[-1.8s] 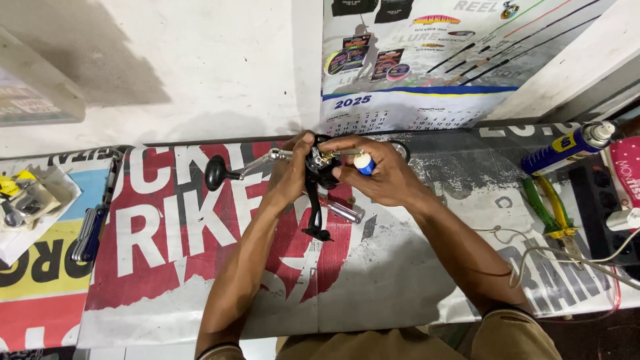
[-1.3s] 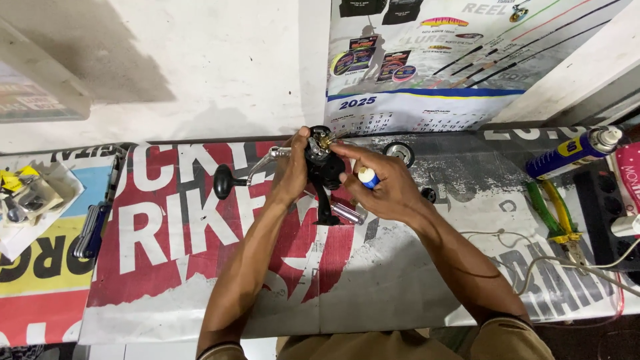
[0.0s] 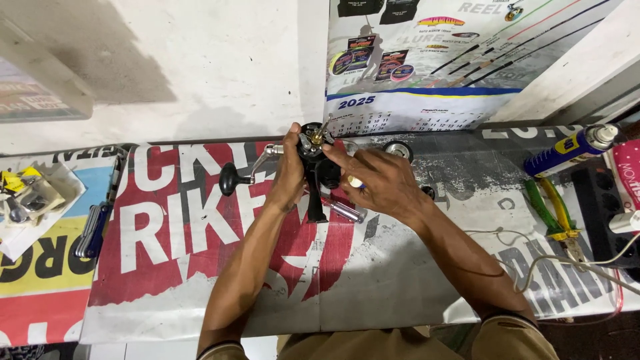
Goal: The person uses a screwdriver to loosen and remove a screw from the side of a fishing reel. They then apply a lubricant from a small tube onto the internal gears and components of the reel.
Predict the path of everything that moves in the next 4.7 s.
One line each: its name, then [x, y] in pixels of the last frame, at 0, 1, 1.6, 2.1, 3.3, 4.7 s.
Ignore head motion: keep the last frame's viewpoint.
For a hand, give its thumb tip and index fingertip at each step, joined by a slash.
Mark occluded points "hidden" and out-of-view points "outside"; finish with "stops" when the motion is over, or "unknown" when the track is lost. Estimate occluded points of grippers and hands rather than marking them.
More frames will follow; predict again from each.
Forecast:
black spinning fishing reel: [312, 153] [308, 153] [298, 158] [294, 159] [295, 157] [279, 163]
small blue and white lubricant tube: [357, 184] [350, 187] [349, 188] [348, 193] [345, 187] [339, 196]
left hand: [289, 130]/[294, 127] [287, 127]/[311, 120] [267, 130]/[317, 142] [262, 134]/[316, 144] [266, 134]/[312, 141] [251, 136]/[303, 147]
right hand: [344, 176]/[324, 151] [331, 183]/[335, 173] [336, 183]/[333, 170] [334, 184]/[315, 164] [338, 177]/[317, 157] [325, 190]/[307, 174]

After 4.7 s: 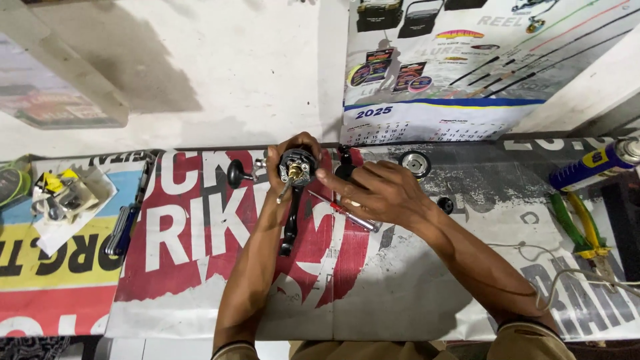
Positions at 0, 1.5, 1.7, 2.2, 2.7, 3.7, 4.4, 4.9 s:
small blue and white lubricant tube: [354, 203] [342, 187] [344, 184] [354, 186] [338, 199] [328, 204] [347, 197] [343, 195]
left hand: [270, 143]/[320, 154] [290, 149]/[327, 147] [290, 147]/[328, 145] [262, 138]/[315, 147] [264, 149]/[320, 149] [257, 155]/[315, 138] [269, 154]/[315, 145] [260, 150]/[319, 148]
right hand: [340, 197]/[323, 181] [325, 189]/[301, 172] [326, 189]/[302, 167] [336, 180]/[315, 159] [327, 194]/[312, 179] [317, 201]/[323, 190] [334, 193]/[315, 168] [331, 186]/[310, 168]

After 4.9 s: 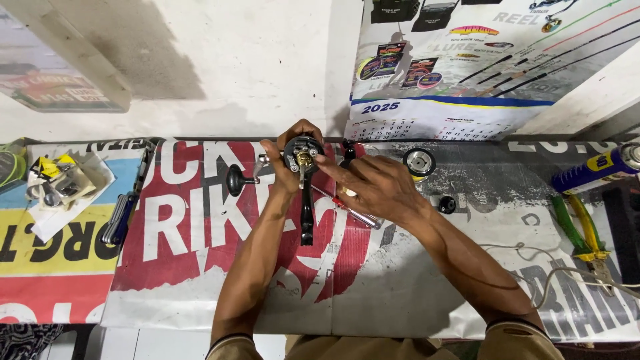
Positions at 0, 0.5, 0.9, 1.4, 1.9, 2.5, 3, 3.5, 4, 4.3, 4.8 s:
black spinning fishing reel: [302, 158] [298, 157] [302, 154] [305, 156] [302, 152] [308, 152] [311, 149] [314, 152] [308, 153] [306, 154] [302, 160]
small blue and white lubricant tube: [350, 191] [345, 190] [341, 189] [354, 168] [347, 174] [359, 163] [356, 163] [359, 168] [354, 180] [352, 176] [345, 180]
left hand: [268, 142]/[326, 142] [267, 139]/[322, 142] [264, 135]/[323, 143] [269, 134]/[325, 141] [264, 130]/[322, 138] [271, 129]/[326, 140] [287, 131]/[322, 121] [296, 137]/[330, 133] [295, 144]/[319, 134] [293, 148]/[310, 132] [280, 167]/[307, 135]
right hand: [338, 182]/[318, 163] [330, 185]/[322, 169] [330, 182]/[316, 162] [325, 161]/[315, 140] [319, 165]/[313, 153] [331, 153]/[329, 148] [326, 149]/[328, 147] [331, 156]/[331, 151] [327, 171]/[328, 155] [320, 168]/[328, 150] [307, 174]/[322, 153]

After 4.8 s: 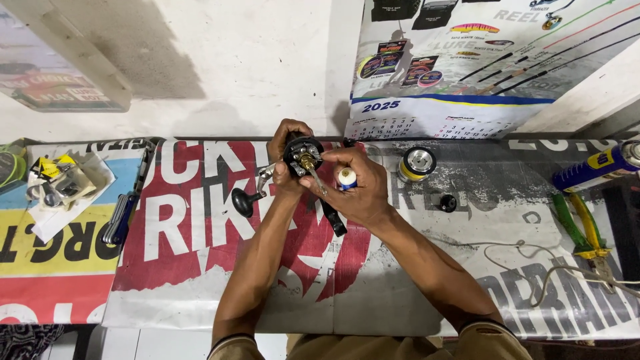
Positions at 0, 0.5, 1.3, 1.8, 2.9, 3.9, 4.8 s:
black spinning fishing reel: [303, 160] [308, 159] [314, 157] [314, 155] [316, 156] stops
small blue and white lubricant tube: [346, 179] [351, 177] [363, 171] [359, 180] [366, 172] [362, 165] [362, 165]
left hand: [281, 167]/[308, 135] [289, 156]/[317, 137] [295, 141]/[334, 137] [292, 141]/[331, 138] [291, 138]/[333, 140] [309, 141]/[338, 147] [310, 139]/[338, 145]
right hand: [308, 174]/[323, 153] [319, 171]/[328, 154] [330, 160]/[336, 150] [330, 170]/[329, 157] [336, 161]/[335, 155] [332, 163]/[330, 151] [331, 161]/[329, 150]

